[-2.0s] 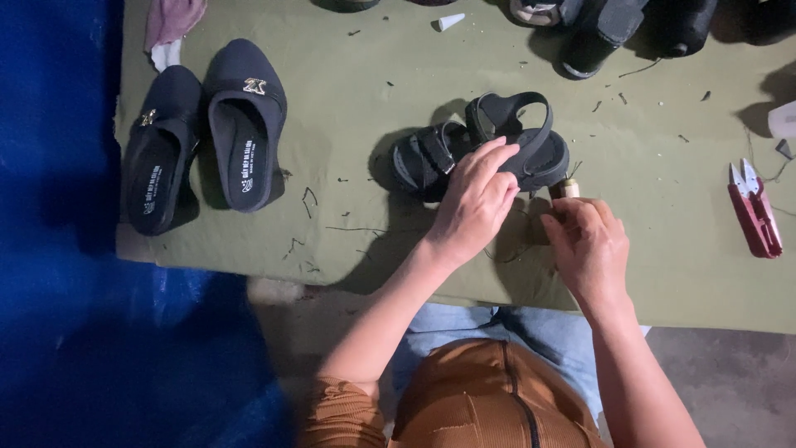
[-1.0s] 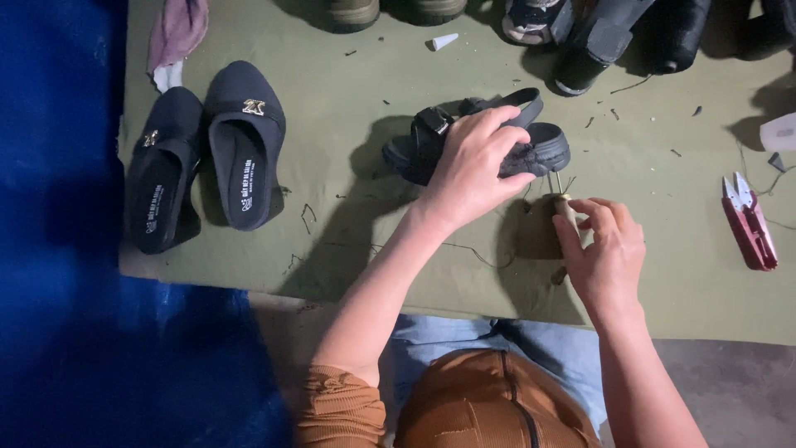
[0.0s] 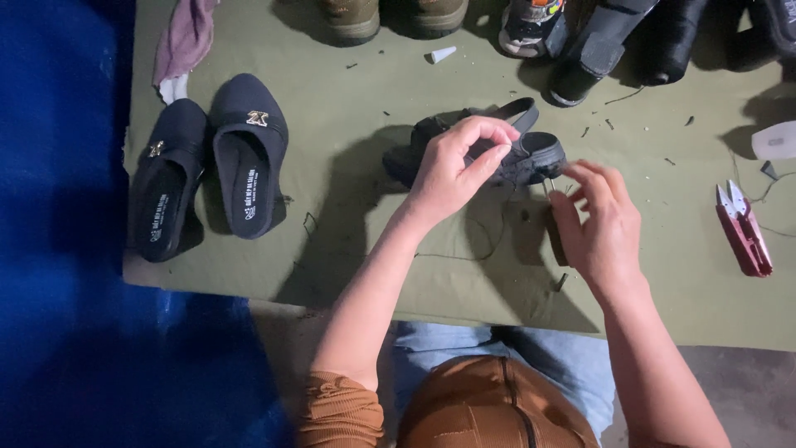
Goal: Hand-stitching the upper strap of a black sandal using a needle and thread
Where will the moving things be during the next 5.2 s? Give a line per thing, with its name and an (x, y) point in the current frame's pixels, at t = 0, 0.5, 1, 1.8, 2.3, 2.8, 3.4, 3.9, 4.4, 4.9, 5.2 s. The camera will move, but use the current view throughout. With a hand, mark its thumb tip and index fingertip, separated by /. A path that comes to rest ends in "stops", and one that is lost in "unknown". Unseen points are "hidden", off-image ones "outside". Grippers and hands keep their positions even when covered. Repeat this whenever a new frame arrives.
black strapped sandal: (479, 152) (477, 164) (472, 175) (476, 183) stops
length of black thread: (495, 239) (467, 242) (458, 253) (533, 242) (593, 234) (551, 259) (530, 227) (541, 226) (515, 257) (585, 223) (576, 230)
left hand: (507, 148)/(508, 146) (471, 142)/(478, 140) (468, 183)/(476, 179) (505, 237)/(510, 210) (497, 231)/(498, 211) (563, 248)/(572, 226) (444, 200)/(436, 183) (430, 206)/(428, 187) (516, 240)/(528, 220) (399, 243)/(410, 240) (354, 237)/(360, 233)
right hand: (555, 194)/(565, 170) (543, 181)/(547, 152) (540, 200)/(545, 173) (603, 248)/(589, 252) (660, 233)/(663, 227) (543, 260)/(542, 261) (630, 251)/(624, 245) (677, 224)/(683, 228) (539, 280)/(514, 248) unknown

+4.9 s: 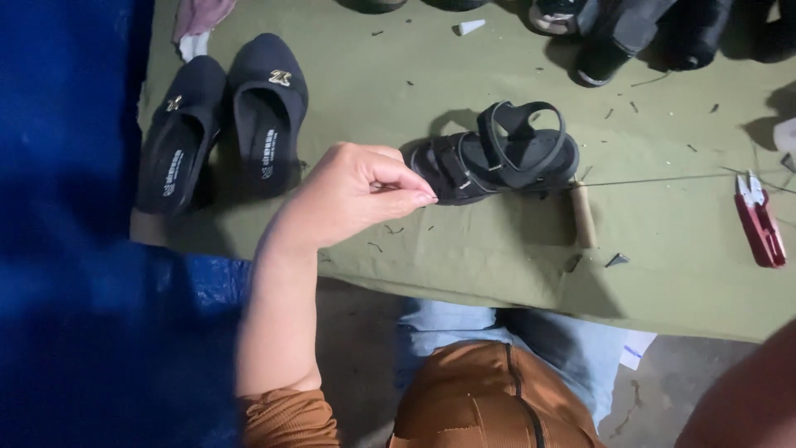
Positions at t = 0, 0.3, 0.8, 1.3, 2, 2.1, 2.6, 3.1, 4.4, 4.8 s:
black strapped sandal: (494, 158) (494, 158) (494, 158) (494, 158) (494, 158) (494, 158) (494, 158) (494, 158) (494, 134) (494, 134)
wooden-handled stitching awl: (582, 213) (582, 213) (582, 213) (582, 213) (582, 213) (582, 213) (582, 213) (577, 207) (564, 190) (565, 190)
length of black thread: (616, 183) (604, 192) (335, 206) (553, 244) (549, 249) (557, 229) (528, 235) (497, 273) (493, 253) (494, 252)
left hand: (424, 198)/(436, 194) (378, 190)/(384, 187) (306, 189)/(303, 191) (549, 239)/(541, 242) (548, 227)/(550, 201) (558, 230)/(558, 202) (535, 220)/(536, 210) (520, 187)/(522, 196) (536, 116)/(526, 127) (536, 117)/(527, 129)

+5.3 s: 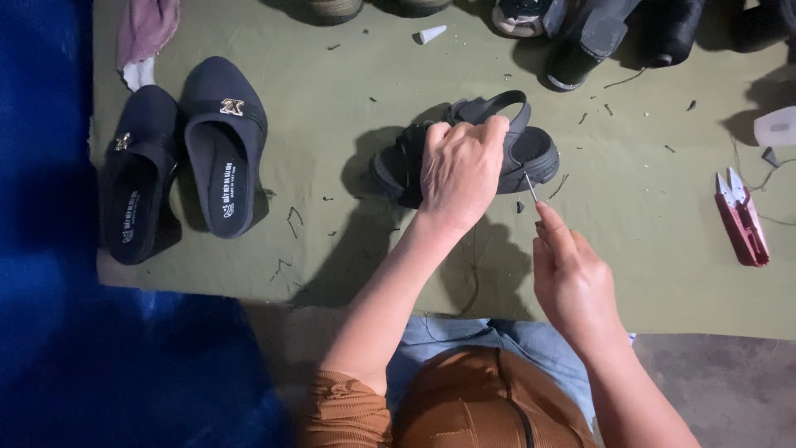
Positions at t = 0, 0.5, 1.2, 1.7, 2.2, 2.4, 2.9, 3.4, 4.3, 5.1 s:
wooden-handled stitching awl: (541, 213) (531, 201) (535, 201) (536, 195) (533, 209) (537, 192) (537, 208) (528, 213) (534, 189) (525, 219)
left hand: (497, 133)/(500, 139) (497, 132)/(502, 135) (503, 135)/(503, 136) (505, 138)/(505, 139) (505, 137)/(503, 139) (506, 143)/(505, 142) (506, 142)/(504, 140) (505, 144)/(503, 143) (504, 148)/(503, 145) (505, 159)/(509, 156)
right hand: (543, 244)/(541, 207) (527, 233)/(533, 199) (536, 226)/(536, 190) (550, 233)/(539, 190) (534, 216)/(532, 182) (545, 237)/(536, 186) (536, 217)/(533, 180) (533, 216)/(528, 184) (532, 218)/(532, 183) (522, 235)/(528, 201)

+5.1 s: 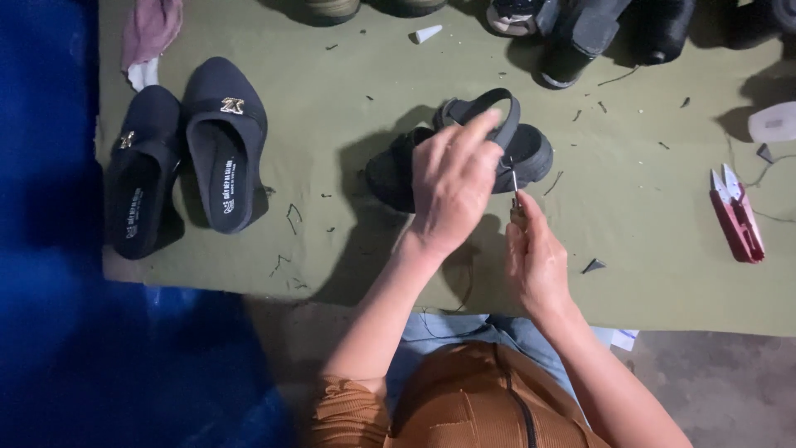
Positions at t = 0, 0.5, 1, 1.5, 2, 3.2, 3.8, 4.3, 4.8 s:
wooden-handled stitching awl: (519, 214) (502, 228) (521, 205) (519, 200) (517, 204) (517, 201) (514, 212) (511, 235) (511, 235)
left hand: (496, 153)/(499, 150) (481, 155)/(492, 151) (497, 162)/(502, 155) (488, 166)/(489, 159) (472, 162)/(483, 148) (481, 163)/(488, 151) (498, 159)/(499, 157) stops
right hand: (516, 230)/(521, 196) (500, 246)/(508, 216) (532, 214)/(515, 198) (528, 218)/(513, 203) (516, 226)/(527, 201) (521, 206)/(514, 191) (510, 224)/(520, 199) (530, 211)/(545, 187) (525, 170)/(522, 168)

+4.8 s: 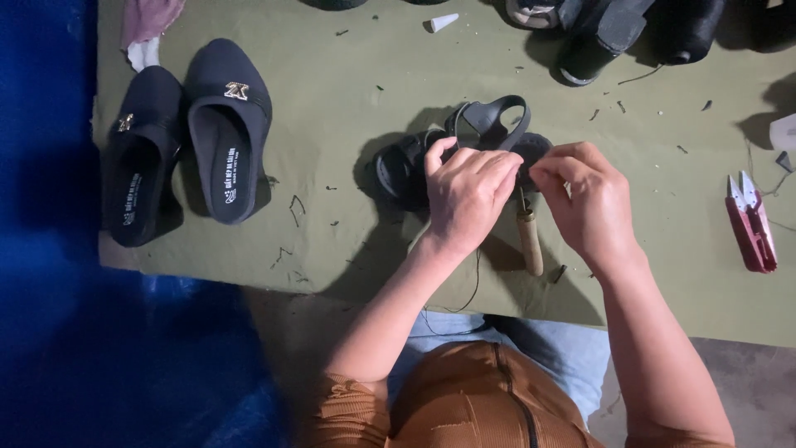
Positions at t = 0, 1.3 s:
length of black thread: (476, 279) (472, 296)
left hand: (515, 161)/(518, 157) (514, 193)/(517, 193)

